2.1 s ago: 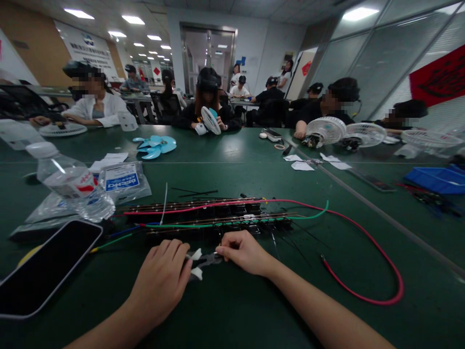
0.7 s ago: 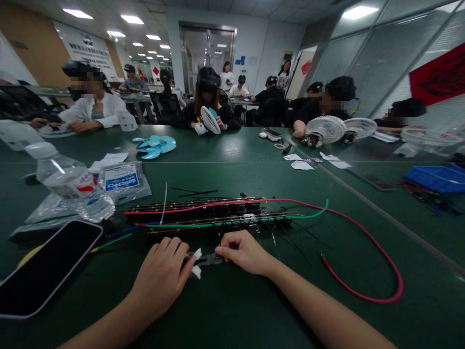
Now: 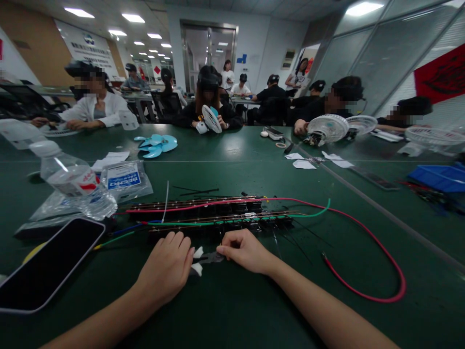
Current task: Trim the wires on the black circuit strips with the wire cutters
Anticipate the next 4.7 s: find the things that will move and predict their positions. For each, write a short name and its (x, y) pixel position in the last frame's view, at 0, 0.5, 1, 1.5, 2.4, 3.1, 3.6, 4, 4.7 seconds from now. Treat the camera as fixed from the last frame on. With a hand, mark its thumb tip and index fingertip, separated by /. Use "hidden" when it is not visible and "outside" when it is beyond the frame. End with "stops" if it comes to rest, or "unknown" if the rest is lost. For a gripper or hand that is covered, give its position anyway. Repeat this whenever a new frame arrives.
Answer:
left hand: (192, 249)/(188, 255) (191, 247)/(188, 256) (187, 253)/(189, 255) (182, 263)/(192, 253) (181, 258)/(188, 258) (180, 258)/(187, 259) (186, 253)/(188, 251) (194, 251)/(189, 253) (190, 247)/(187, 254)
right hand: (217, 248)/(225, 256) (218, 247)/(226, 253) (221, 243)/(227, 249) (221, 242)/(227, 249) (223, 241)/(226, 248) (222, 239)/(226, 246) (222, 239)/(226, 247) (222, 239)/(225, 247) (221, 240)/(228, 250)

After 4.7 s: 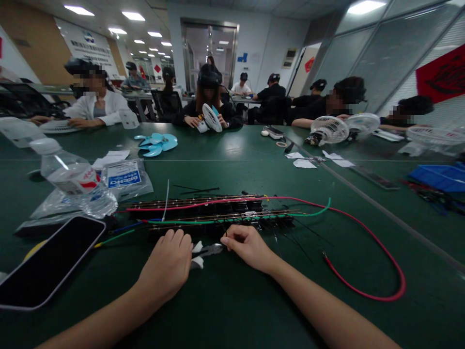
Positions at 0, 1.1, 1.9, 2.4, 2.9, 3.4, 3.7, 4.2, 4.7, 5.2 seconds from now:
left hand: (190, 245)/(188, 252) (184, 250)/(189, 247) (180, 255)/(186, 259) (180, 255)/(187, 258) (181, 254)/(190, 243) (184, 251)/(189, 246) (187, 248)/(188, 250) (186, 247)/(186, 250) (185, 249)/(187, 251) (183, 252)/(187, 250)

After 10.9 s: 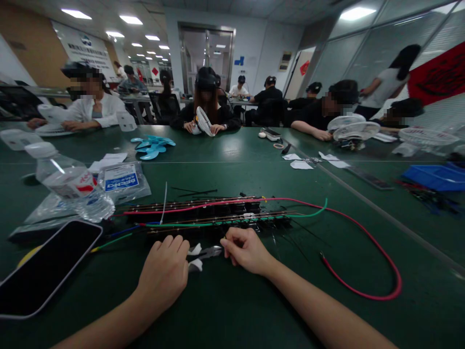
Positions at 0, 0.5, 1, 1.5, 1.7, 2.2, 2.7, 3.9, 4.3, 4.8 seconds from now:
left hand: (181, 255)/(185, 257) (179, 259)/(185, 260) (179, 259)/(186, 259) (180, 258)/(186, 253) (180, 258)/(187, 249) (195, 252)/(187, 255) (193, 250)/(187, 254) (189, 247)/(188, 253) (187, 252)/(189, 253) (188, 247)/(185, 254)

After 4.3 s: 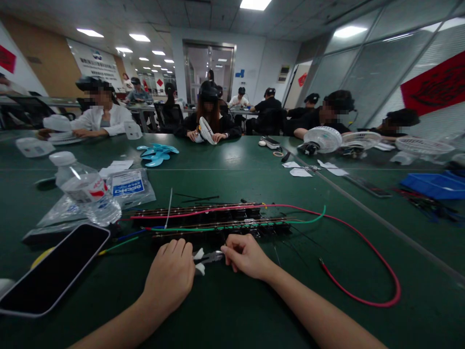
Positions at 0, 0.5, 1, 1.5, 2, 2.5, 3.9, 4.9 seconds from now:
wire cutters with white and grey handles: (199, 261) (199, 260) (199, 261) (204, 270) (205, 277) (221, 261) (230, 258) (233, 259)
thin black cable tie: hidden hidden hidden hidden (219, 253) hidden (206, 259) (209, 267)
left hand: (190, 255)/(191, 257) (191, 251)/(188, 257) (190, 250)/(188, 256) (195, 260)/(197, 257) (199, 266)/(198, 274) (200, 275)/(217, 251) (201, 261)/(209, 258) (207, 272)/(214, 261)
right hand: (221, 247)/(229, 257) (221, 248)/(229, 257) (221, 247)/(229, 257) (222, 247)/(227, 256) (211, 284)/(204, 259) (238, 265)/(221, 252) (231, 281)/(229, 255) (219, 257)/(214, 232)

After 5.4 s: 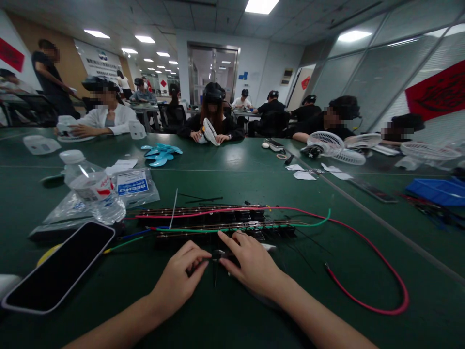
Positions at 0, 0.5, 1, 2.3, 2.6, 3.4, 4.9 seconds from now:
wire cutters with white and grey handles: (237, 260) (235, 260) (235, 260) (238, 250) (237, 253) (239, 263) (248, 268)
left hand: (205, 261)/(212, 259) (194, 245)/(199, 250) (174, 238)/(183, 243) (207, 265)/(217, 257) (205, 280)/(217, 277) (201, 262)/(207, 263) (219, 264)/(220, 260)
right hand: (225, 259)/(220, 232) (229, 281)/(228, 241) (242, 285)/(240, 248) (248, 264)/(243, 247) (247, 268)/(243, 251) (250, 279)/(247, 261) (259, 284)/(254, 263)

